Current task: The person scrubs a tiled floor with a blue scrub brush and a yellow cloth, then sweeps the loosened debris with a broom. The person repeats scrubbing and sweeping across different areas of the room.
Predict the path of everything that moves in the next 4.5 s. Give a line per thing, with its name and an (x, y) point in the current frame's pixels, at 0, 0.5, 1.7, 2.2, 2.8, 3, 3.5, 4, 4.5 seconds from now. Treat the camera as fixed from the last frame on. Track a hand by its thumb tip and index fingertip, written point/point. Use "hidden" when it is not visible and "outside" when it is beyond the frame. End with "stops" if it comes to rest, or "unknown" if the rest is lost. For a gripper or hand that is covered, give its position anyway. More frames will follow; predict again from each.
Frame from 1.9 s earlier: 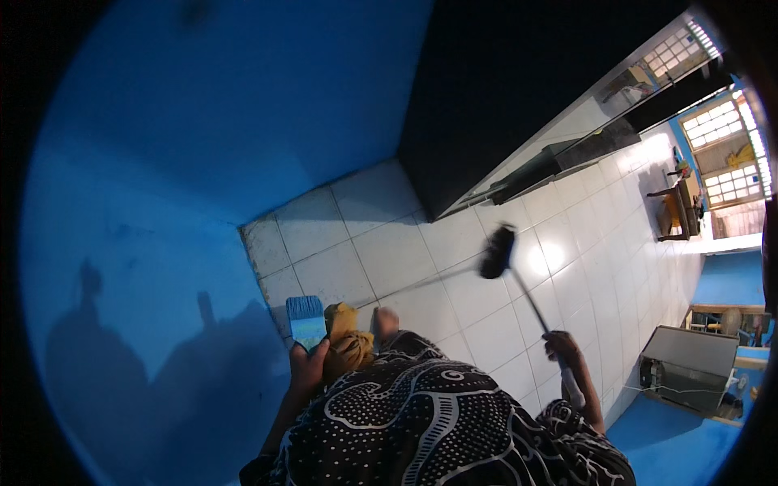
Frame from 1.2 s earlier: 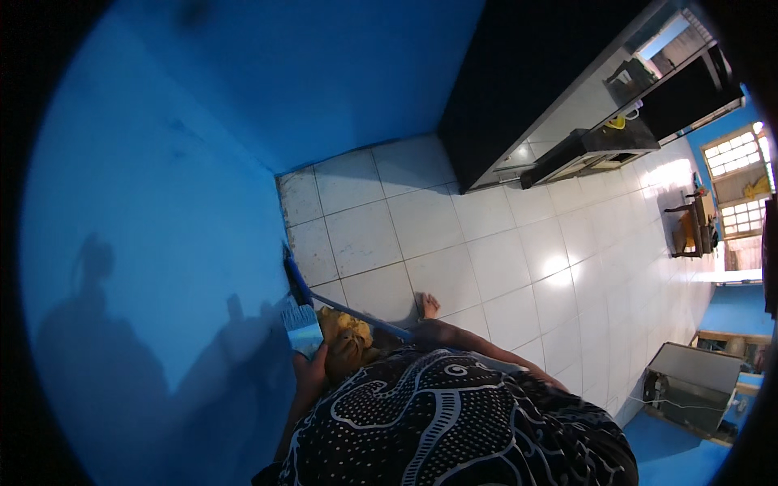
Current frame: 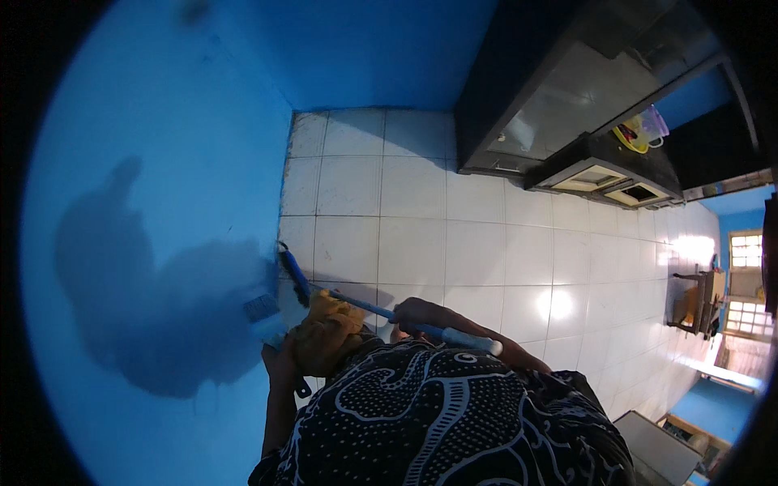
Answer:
blue broom with black bristles: (362, 305) (550, 333) (514, 385) (363, 407) (571, 397) (542, 404) (409, 441) (532, 437) (350, 476)
blue paintbrush: (267, 326) (281, 345) (286, 429) (318, 447) (372, 459) (379, 466) outside outside outside
yellow cloth: (328, 332) (328, 362) (328, 435) (368, 447) (413, 458) (414, 459) (405, 473) outside outside
left hand: (292, 333)/(287, 329) (299, 354)/(296, 351) (308, 438)/(306, 434) (338, 454)/(337, 448) (392, 465)/(385, 459) (397, 472)/(391, 467) outside outside outside
right hand: (397, 320)/(399, 326) (573, 366)/(569, 368) (519, 418)/(522, 420) (409, 431)/(407, 426) (566, 423)/(570, 423) (552, 441)/(554, 437) (451, 455)/(452, 449) (536, 462)/(538, 459) (381, 479)/(387, 483)

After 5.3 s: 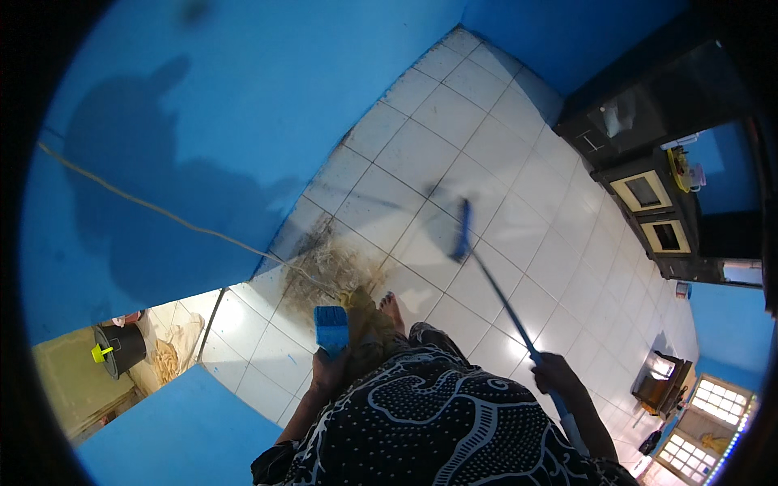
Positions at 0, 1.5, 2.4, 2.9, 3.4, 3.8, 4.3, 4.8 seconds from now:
blue broom with black bristles: (502, 300) (568, 367) (344, 395) (310, 380) (284, 407) (301, 389) (229, 405) (271, 398)
blue paintbrush: (332, 334) (310, 441) (242, 402) (218, 398) (232, 390) (210, 382) (196, 374) (180, 372)
yellow cloth: (367, 327) (381, 433) (278, 414) (242, 405) (252, 398) (246, 387) (204, 362) (198, 385)
left hand: (347, 349)/(342, 349) (337, 450)/(322, 439) (254, 414)/(252, 411) (227, 410)/(227, 410) (239, 406)/(239, 401) (217, 397)/(215, 395) (200, 389)/(200, 385) (187, 384)/(186, 387)
right hand: (534, 368)/(530, 363) (590, 407)/(589, 406) (402, 428)/(397, 420) (347, 426)/(343, 419) (319, 455)/(323, 449) (323, 438)/(325, 434) (262, 444)/(263, 438) (290, 442)/(297, 438)

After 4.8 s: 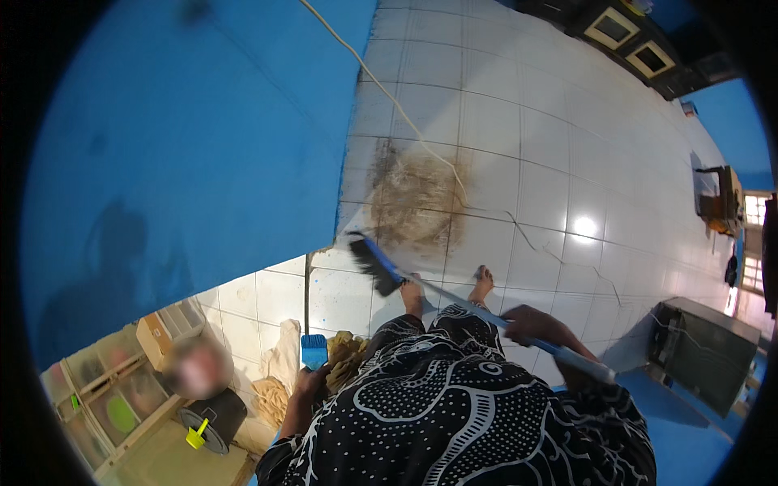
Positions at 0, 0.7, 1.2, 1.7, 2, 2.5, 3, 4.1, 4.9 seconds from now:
blue broom with black bristles: (455, 299) (465, 326) (516, 398) (534, 417) (548, 380) (520, 355) (522, 388) (515, 337) (487, 348)
blue paintbrush: (314, 355) (354, 292) (428, 350) (512, 372) (517, 370) (510, 355) (494, 381) (481, 306) (452, 318)
yellow cloth: (345, 357) (390, 303) (440, 380) (490, 407) (488, 404) (463, 370) (462, 401) (448, 316) (425, 315)
small blue-stained scraper: hidden hidden hidden hidden hidden (498, 366) (474, 373) (351, 324) (335, 358)
left hand: (330, 365)/(329, 372) (363, 314)/(364, 307) (429, 377)/(428, 360) (501, 388)/(487, 391) (506, 381)/(492, 389) (500, 360)/(483, 367) (488, 385)/(474, 382) (463, 305)/(455, 297) (439, 316)/(431, 305)
right hand: (506, 334)/(505, 330) (499, 378)/(493, 367) (514, 444)/(514, 436) (503, 447)/(505, 445) (499, 390)/(498, 386) (474, 339)/(477, 337) (469, 372)/(466, 366) (350, 320)/(347, 321) (337, 356)/(334, 356)

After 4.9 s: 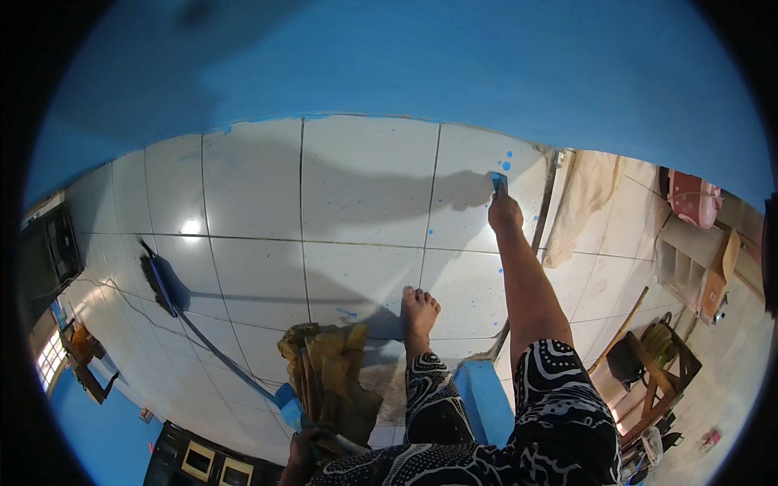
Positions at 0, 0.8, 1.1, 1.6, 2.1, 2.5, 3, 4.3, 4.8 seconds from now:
blue paintbrush: (292, 409) (301, 407) (304, 404) (311, 403) stops
yellow cloth: (331, 379) (333, 375) (332, 370) (338, 367) (336, 366) (336, 367) (342, 366) stops
small blue-stained scraper: (500, 186) (511, 184) (506, 182) (521, 153) (500, 174) (482, 182) (508, 154) (503, 272) (494, 286)
left hand: (313, 430)/(328, 428) (324, 426)/(338, 424) (328, 425)/(340, 422) (334, 422)/(347, 420) stops
right hand: (495, 196)/(501, 186) (507, 192)/(512, 178) (504, 186)/(509, 173) (513, 165)/(520, 155) (496, 181)/(502, 172) (480, 184)/(488, 170) (494, 165)/(503, 156) (494, 290)/(503, 274) (491, 293)/(502, 278)

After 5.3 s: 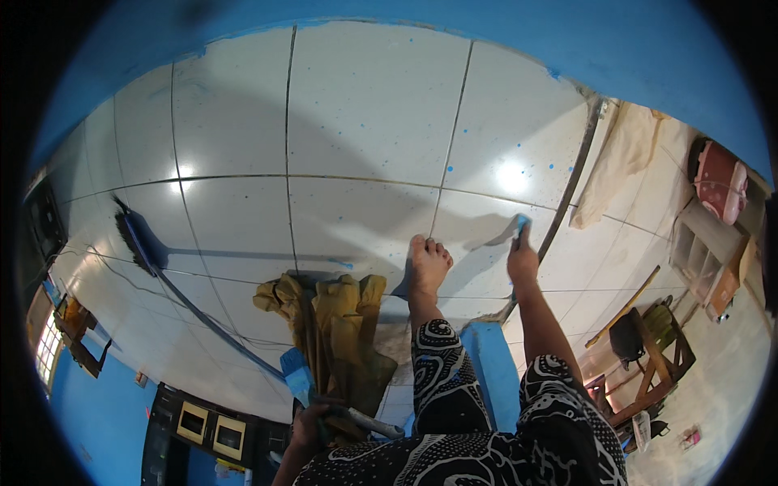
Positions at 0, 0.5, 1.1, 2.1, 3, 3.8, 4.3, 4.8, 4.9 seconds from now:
small blue-stained scraper: (521, 227) (550, 176) (542, 198) (561, 183) (522, 168) (478, 163) (437, 197) (474, 134) (471, 128)
right hand: (513, 243)/(525, 227) (543, 188)/(553, 173) (539, 205)/(549, 187) (558, 192)/(567, 175) (517, 181)/(527, 161) (478, 174)/(490, 153) (433, 203)/(447, 183) (463, 147)/(479, 133) (461, 142)/(476, 128)

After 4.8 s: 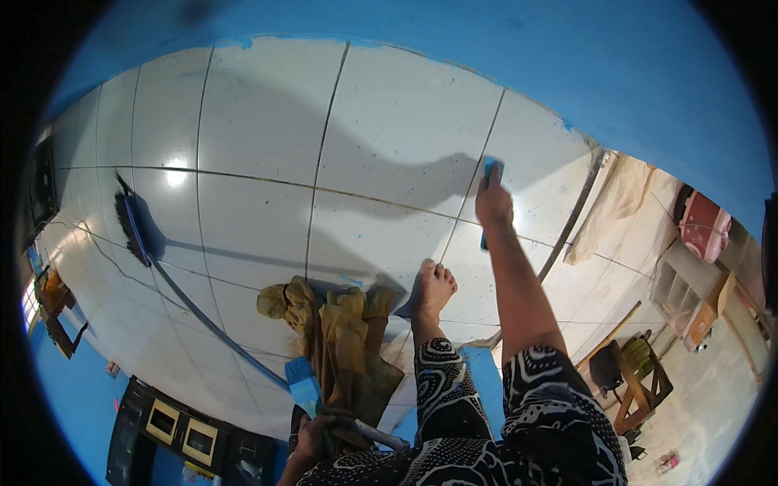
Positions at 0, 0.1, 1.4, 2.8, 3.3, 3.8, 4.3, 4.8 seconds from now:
blue broom with black bristles: (199, 313) (199, 311) (193, 313) (192, 324) (190, 325) (196, 338) (218, 348) (214, 351)
blue paintbrush: (304, 388) (304, 386) (303, 389) (307, 404) (299, 405) (297, 410) (320, 417) (316, 423)
yellow cloth: (340, 340) (341, 338) (337, 342) (315, 349) (319, 359) (320, 366) (340, 368) (330, 374)
small blue-stained scraper: (492, 173) (491, 166) (465, 220) (316, 241) (392, 265) (434, 336) (415, 269) (357, 285)
left hand: (329, 417)/(347, 415) (328, 417)/(347, 416) (326, 420)/(345, 419) (327, 433)/(338, 431) (314, 436)/(327, 434) (315, 438)/(330, 437) (337, 445)/(351, 443) (333, 449)/(345, 443)
right hand: (482, 183)/(496, 172) (480, 179)/(494, 167) (460, 223)/(473, 206) (320, 252)/(316, 228) (387, 278)/(396, 255) (430, 341)/(441, 331) (413, 288)/(423, 268) (365, 305)/(363, 281)

